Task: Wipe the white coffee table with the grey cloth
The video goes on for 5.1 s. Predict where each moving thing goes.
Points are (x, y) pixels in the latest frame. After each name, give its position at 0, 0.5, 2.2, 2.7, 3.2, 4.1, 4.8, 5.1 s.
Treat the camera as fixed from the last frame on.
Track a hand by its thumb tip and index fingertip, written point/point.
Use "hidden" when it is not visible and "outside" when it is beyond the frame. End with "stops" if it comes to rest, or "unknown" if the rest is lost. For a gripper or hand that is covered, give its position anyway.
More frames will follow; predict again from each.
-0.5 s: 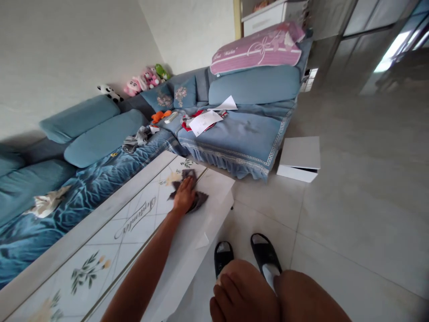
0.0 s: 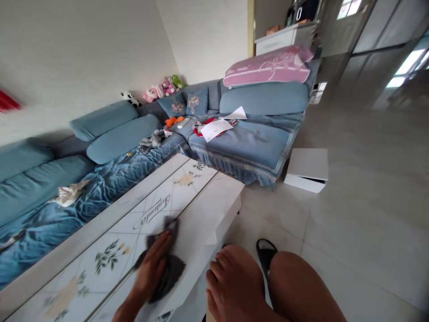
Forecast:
dark grey cloth: (161, 260) (165, 192) (94, 255) (173, 240) (143, 218) (190, 210) (214, 211) (184, 256)
left hand: (162, 257)/(169, 237) (170, 187)/(168, 181) (103, 246)/(103, 236) (173, 244)/(174, 221) (147, 216)/(143, 207) (190, 212)/(191, 198) (222, 214)/(216, 198) (190, 256)/(186, 233)
right hand: (203, 293)/(207, 277) (215, 277)/(217, 265) unknown

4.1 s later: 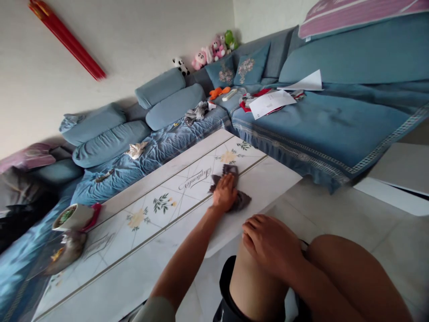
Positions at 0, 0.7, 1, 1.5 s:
dark grey cloth: (230, 188) (256, 196) (220, 226) (139, 228)
left hand: (230, 191)/(232, 177) (265, 202)/(261, 184) (225, 228)/(225, 208) (151, 220)/(148, 212)
right hand: (247, 232)/(247, 237) (271, 237)/(265, 236) (266, 248)/(259, 244) (255, 258)/(247, 249)

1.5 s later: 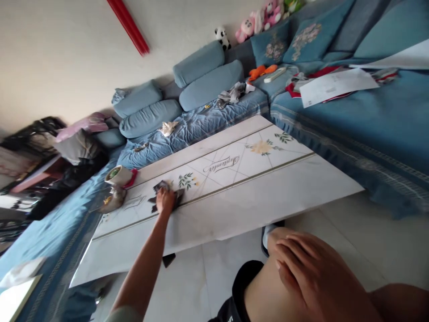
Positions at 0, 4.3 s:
right hand: (281, 259)/(271, 247) (227, 280)/(231, 303)

